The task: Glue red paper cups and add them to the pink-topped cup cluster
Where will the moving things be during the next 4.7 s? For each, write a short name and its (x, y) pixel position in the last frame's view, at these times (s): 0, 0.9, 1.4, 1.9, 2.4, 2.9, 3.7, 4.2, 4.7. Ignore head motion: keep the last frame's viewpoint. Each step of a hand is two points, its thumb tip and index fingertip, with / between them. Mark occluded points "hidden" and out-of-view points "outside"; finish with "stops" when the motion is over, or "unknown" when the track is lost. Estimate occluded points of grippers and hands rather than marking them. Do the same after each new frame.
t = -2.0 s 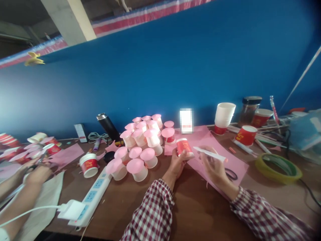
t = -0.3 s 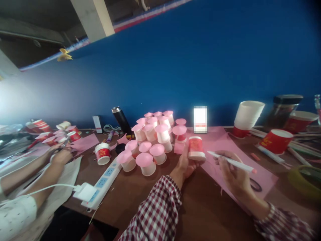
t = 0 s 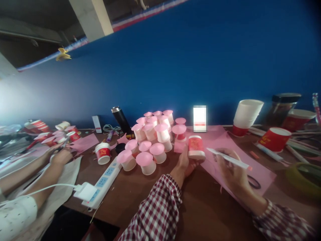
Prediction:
white marker pen with pink end: (230, 159) (221, 159) (218, 159) (220, 158) stops
left hand: (185, 142)/(199, 146) (189, 142)/(201, 147) (191, 142)/(200, 148) (191, 143)/(201, 149) (192, 143)/(202, 150) (194, 145)/(200, 149) stops
right hand: (216, 155)/(215, 152) (213, 156)/(210, 156) (212, 157)/(207, 157) (212, 156)/(208, 157) (211, 156)/(208, 158) (211, 156)/(208, 157) (211, 157)/(208, 161) stops

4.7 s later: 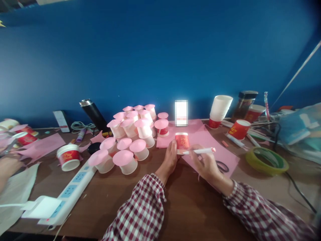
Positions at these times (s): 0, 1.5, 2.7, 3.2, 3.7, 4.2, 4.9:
right hand: (190, 151)/(188, 154) (194, 144)/(193, 151) stops

